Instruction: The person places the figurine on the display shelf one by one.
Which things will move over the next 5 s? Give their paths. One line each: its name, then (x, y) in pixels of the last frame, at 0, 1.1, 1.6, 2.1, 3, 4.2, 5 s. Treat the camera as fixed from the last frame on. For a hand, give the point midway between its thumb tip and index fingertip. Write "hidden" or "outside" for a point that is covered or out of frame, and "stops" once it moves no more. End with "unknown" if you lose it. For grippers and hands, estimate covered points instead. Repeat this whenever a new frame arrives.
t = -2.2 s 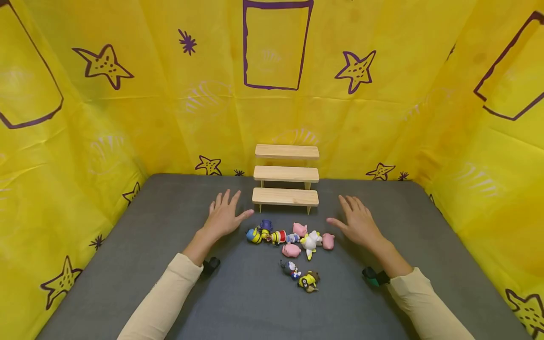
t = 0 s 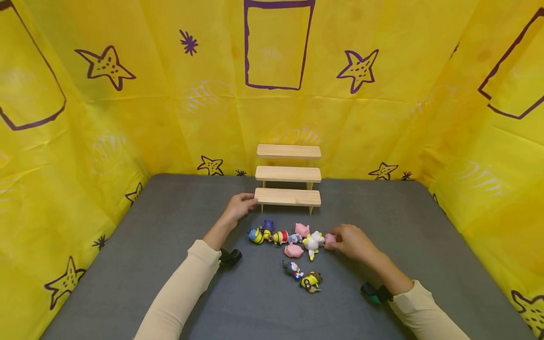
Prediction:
pink pig figurine: (330, 242) (333, 241) (336, 236) (334, 227) (318, 202) (277, 188) (264, 192)
right hand: (325, 244) (330, 240) (333, 239) (330, 228) (316, 203) (273, 189) (261, 192)

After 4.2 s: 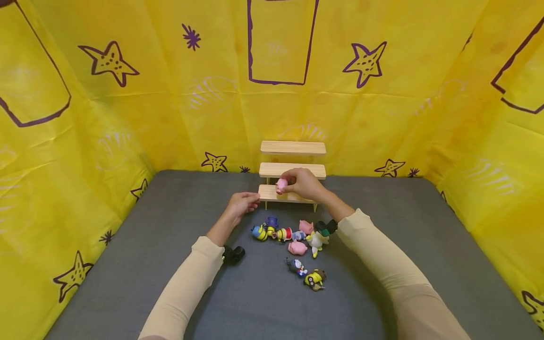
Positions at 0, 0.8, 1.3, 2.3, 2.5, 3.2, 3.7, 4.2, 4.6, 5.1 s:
pink pig figurine: (281, 185) (268, 189) stops
right hand: (277, 186) (264, 189) (275, 189) (303, 224) (305, 232) (307, 241) (309, 242) (311, 249) (316, 253) (319, 240)

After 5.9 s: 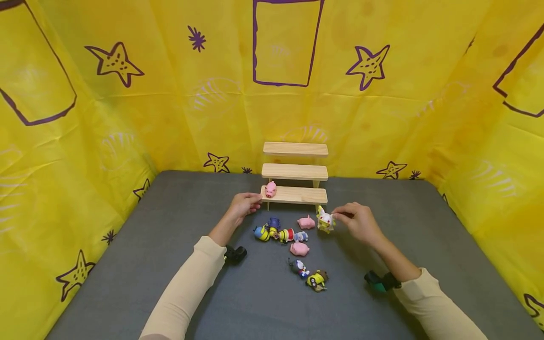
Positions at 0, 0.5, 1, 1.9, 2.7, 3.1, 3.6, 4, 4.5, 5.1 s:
white and yellow Pikachu figurine: (325, 220) (320, 208) (308, 190) (287, 180) stops
right hand: (332, 216) (327, 202) (314, 182) (291, 173) (289, 175) (290, 173) (301, 181) (305, 203) (308, 217) (307, 227)

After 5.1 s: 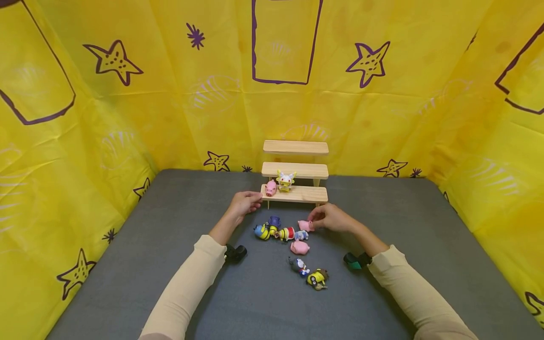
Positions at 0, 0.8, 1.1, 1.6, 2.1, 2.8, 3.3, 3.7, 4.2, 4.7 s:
pink pig figurine: (306, 226) (310, 229) (311, 224) (313, 207) (314, 191) (304, 187) (300, 187) stops
right hand: (307, 226) (305, 231) (306, 226) (308, 209) (309, 192) (299, 188) (296, 189) (303, 188) (307, 207) (303, 223)

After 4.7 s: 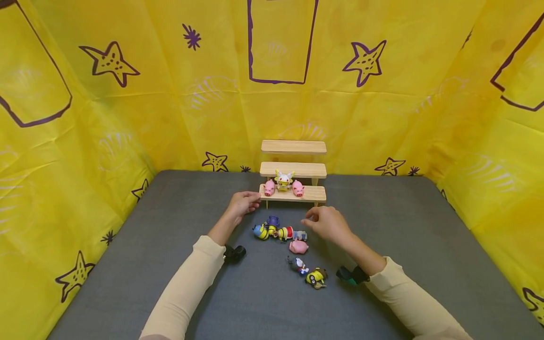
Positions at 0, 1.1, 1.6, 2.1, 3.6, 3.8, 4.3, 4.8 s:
pink pig figurine: (298, 246) (296, 246) (296, 248) (298, 249) (307, 224) (312, 217) (316, 206) (318, 194)
right hand: (301, 222) (294, 249) (291, 250) (294, 251) (306, 225) (311, 218) (315, 206) (317, 194)

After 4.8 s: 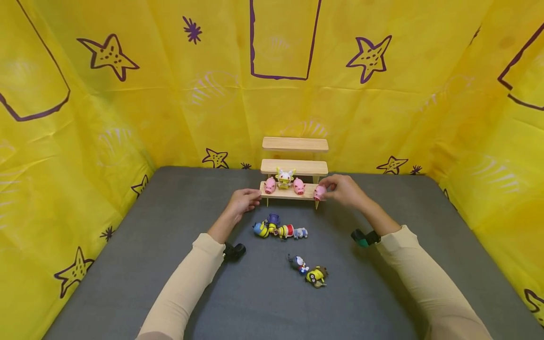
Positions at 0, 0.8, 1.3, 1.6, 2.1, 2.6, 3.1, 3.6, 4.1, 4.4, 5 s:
yellow and brown Minion figurine: (316, 276) (316, 276) (316, 276) (316, 276) (316, 276) (315, 277) (318, 280) (317, 278) (318, 270) (316, 266) (315, 224)
right hand: (318, 192) (314, 187) (319, 200) (315, 220) (311, 252) (313, 277) (316, 285) (318, 281) (315, 274) (314, 268) (313, 224)

